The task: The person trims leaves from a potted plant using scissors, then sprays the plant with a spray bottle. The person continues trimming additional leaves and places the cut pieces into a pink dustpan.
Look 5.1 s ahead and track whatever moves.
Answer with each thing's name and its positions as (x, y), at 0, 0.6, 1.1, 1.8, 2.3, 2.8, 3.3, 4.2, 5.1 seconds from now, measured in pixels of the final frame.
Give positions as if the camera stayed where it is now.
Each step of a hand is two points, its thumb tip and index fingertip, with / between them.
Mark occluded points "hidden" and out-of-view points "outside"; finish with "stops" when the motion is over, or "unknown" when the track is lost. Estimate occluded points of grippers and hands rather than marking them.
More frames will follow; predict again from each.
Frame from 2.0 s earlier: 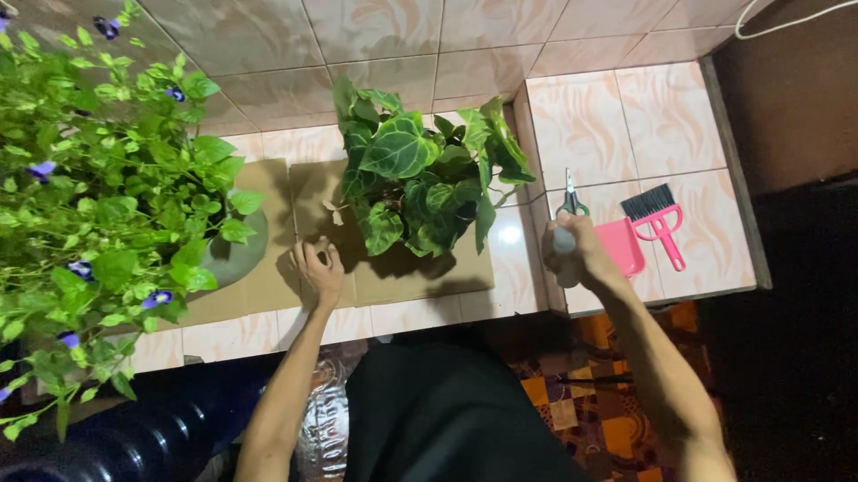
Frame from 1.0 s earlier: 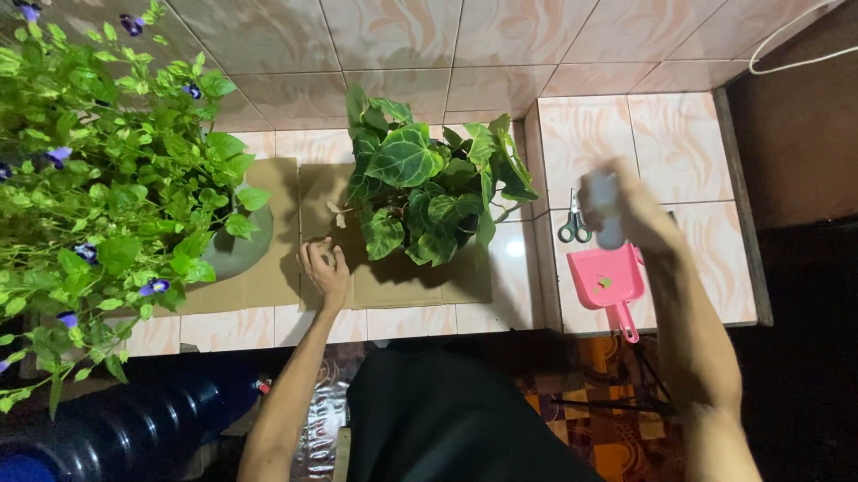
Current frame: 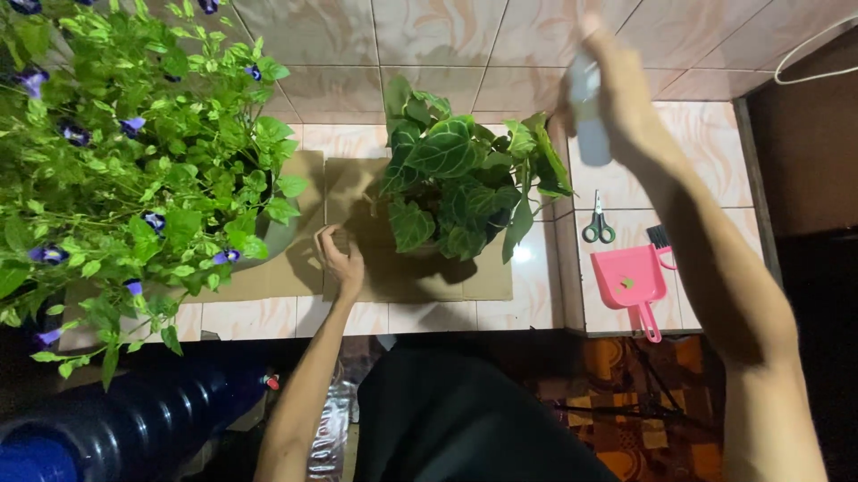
small white spray bottle: (587, 108) (479, 174) (492, 235) (533, 247) (592, 215) (662, 178) (655, 188) stops
left hand: (348, 238)/(341, 229) (342, 226)/(332, 219) (356, 221)/(344, 211) (359, 224)/(356, 213) (359, 220)/(353, 213) (380, 238)/(368, 213) (382, 235)/(368, 214) (358, 230)/(341, 224) (440, 240)/(437, 231)
right hand: (579, 43)/(559, 105) (450, 175)/(495, 206) (462, 229)/(495, 251) (511, 221)/(521, 255) (552, 208)/(569, 203) (662, 145)/(652, 171) (655, 156)/(665, 165) (595, 227)/(605, 204) (612, 237)/(608, 210)

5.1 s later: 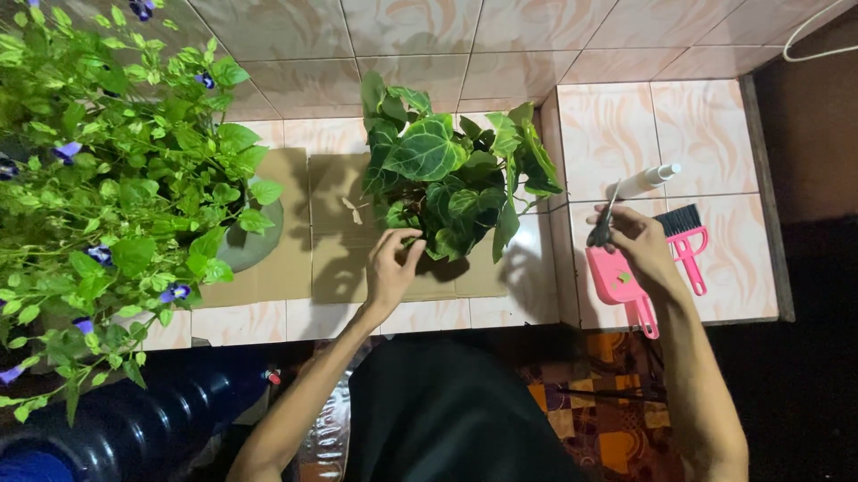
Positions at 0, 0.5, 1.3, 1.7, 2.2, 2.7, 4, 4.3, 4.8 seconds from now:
dark-handled scissors: (605, 221) (533, 306) (472, 294) (493, 296) (494, 300) (498, 300) (473, 298) stops
left hand: (421, 243)/(417, 233) (440, 253)/(437, 251) (430, 240)/(432, 240) (424, 237)/(425, 237) (428, 243)/(429, 242) (462, 273)/(444, 255) (445, 291)/(441, 264) stops
right hand: (601, 237)/(597, 207) (539, 327)/(520, 302) (480, 320)/(463, 303) (497, 321)/(484, 305) (499, 322)/(487, 307) (499, 324)/(491, 307) (471, 328)/(465, 304) (466, 323)/(462, 300) (465, 321)/(460, 298)

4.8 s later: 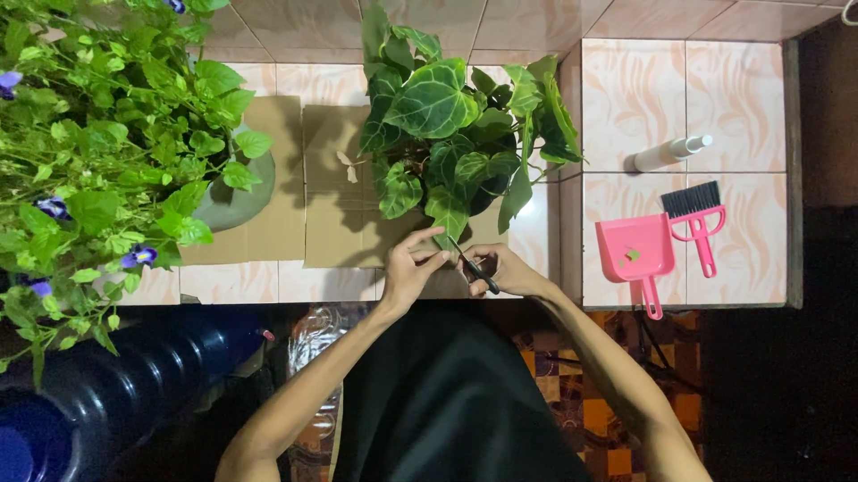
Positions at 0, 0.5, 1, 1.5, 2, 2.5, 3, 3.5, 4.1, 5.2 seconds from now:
dark-handled scissors: (471, 265) (469, 264) (468, 265) (483, 272) (484, 283) (484, 267) (482, 269) (481, 268) (482, 267) (497, 244)
left hand: (447, 256)/(444, 229) (444, 256)/(442, 228) (444, 257)/(441, 229) (439, 237)/(440, 220) (462, 231)/(447, 215) (470, 232)/(473, 221) (473, 234)/(469, 221) (474, 236)/(468, 222) (474, 234)/(469, 221) (460, 234)/(454, 223)
right hand: (463, 294)/(458, 269) (464, 297)/(458, 271) (461, 295)/(455, 269) (477, 301)/(475, 279) (469, 312)/(473, 289) (461, 287)/(470, 263) (459, 288)/(471, 261) (459, 288)/(469, 262) (457, 287)/(469, 266) (469, 237)/(491, 235)

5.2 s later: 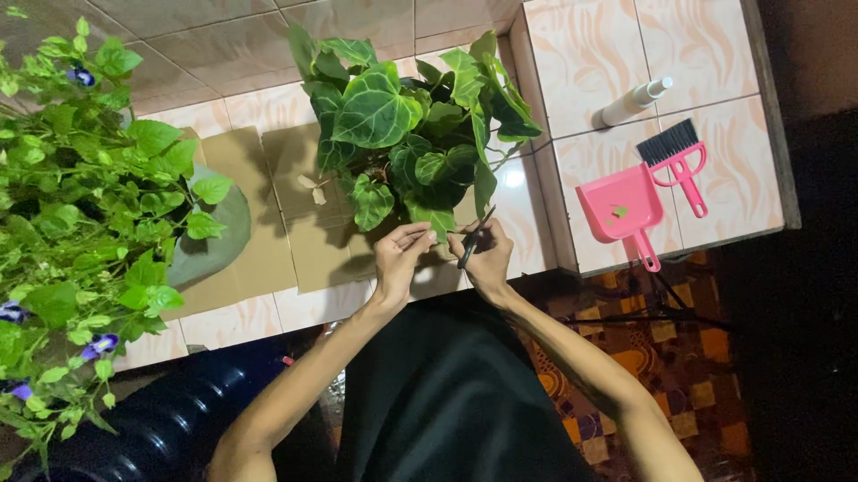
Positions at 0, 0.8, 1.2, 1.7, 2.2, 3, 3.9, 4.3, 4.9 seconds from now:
dark-handled scissors: (475, 238) (629, 207) (659, 194) (612, 189) (579, 139) (566, 141) stops
potted plant with large veined heart-shaped leaves: (412, 135) (412, 135) (412, 135) (412, 135) (412, 135) (412, 135) (411, 142) (399, 142) (390, 139)
small green leaf cutting: (450, 236) (559, 219) (607, 212) stops
left hand: (436, 236)/(429, 224) (439, 240)/(434, 222) (436, 244)/(434, 227) (413, 274)/(424, 271) (297, 249)/(291, 234) (311, 240)/(300, 226) (309, 244)/(299, 229) (311, 242)/(300, 231) (358, 248)/(349, 236)
right hand: (446, 237)/(468, 230) (590, 212)/(610, 201) (639, 207)/(660, 196) (595, 222)/(616, 195) (582, 154)/(592, 138) (505, 143)/(505, 141) (481, 159)/(477, 148) (462, 188)/(462, 172) (467, 212)/(466, 196)

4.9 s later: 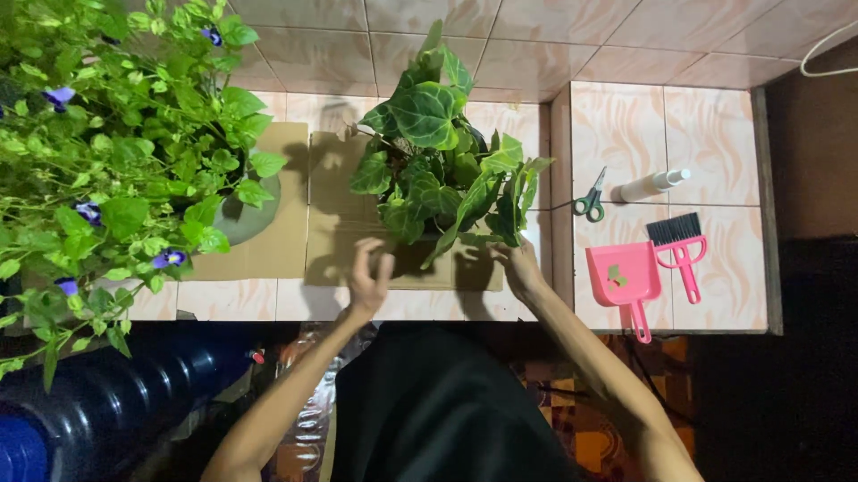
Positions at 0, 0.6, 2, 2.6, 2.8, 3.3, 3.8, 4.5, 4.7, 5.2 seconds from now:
dark-handled scissors: (593, 198) (593, 198) (593, 199) (607, 206) (610, 215) (588, 235) (578, 249) (576, 270) (580, 270) (589, 270)
left hand: (389, 255)/(382, 242) (425, 256)/(427, 261) (416, 258)/(409, 248) (451, 236)/(447, 226) (439, 215)/(438, 210) (435, 203)/(437, 208) (432, 212)/(435, 218) (431, 214)/(433, 215) (442, 226)/(435, 217) (471, 277)/(464, 272)
right hand: (492, 246)/(493, 231) (538, 252)/(543, 226) (593, 214)/(603, 199) (604, 223)/(609, 196) (605, 230)/(608, 199) (581, 264)/(581, 225) (575, 281)/(568, 242) (575, 304)/(564, 265) (579, 305)/(568, 267) (583, 305)/(576, 265)

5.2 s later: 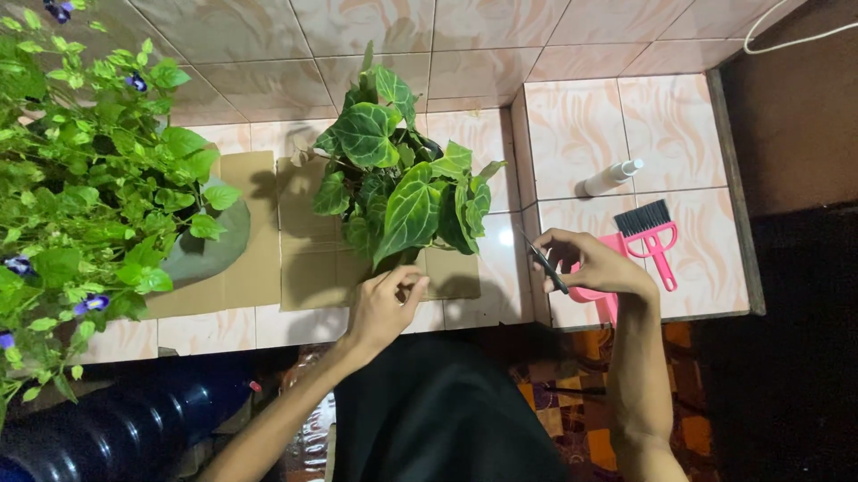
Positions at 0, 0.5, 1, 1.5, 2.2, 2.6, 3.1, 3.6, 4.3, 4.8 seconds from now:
dark-handled scissors: (542, 261) (544, 260) (549, 262) (547, 271) (534, 291) (524, 292) (460, 276) (462, 269) stops
left hand: (426, 280)/(420, 276) (446, 260)/(433, 262) (434, 256)/(411, 254) (433, 266)/(435, 258) (428, 271)/(432, 253) (428, 273)/(427, 263) (416, 277)/(413, 260) (418, 276)/(413, 262) (413, 276)/(410, 268) (414, 274)/(406, 267)
right hand: (538, 297)/(531, 257) (544, 293)/(536, 255) (549, 297)/(540, 261) (543, 303)/(534, 268) (540, 323)/(530, 291) (530, 326)/(519, 295) (473, 298)/(449, 282) (479, 270)/(451, 279) (477, 274)/(449, 278) (485, 282)/(451, 275)

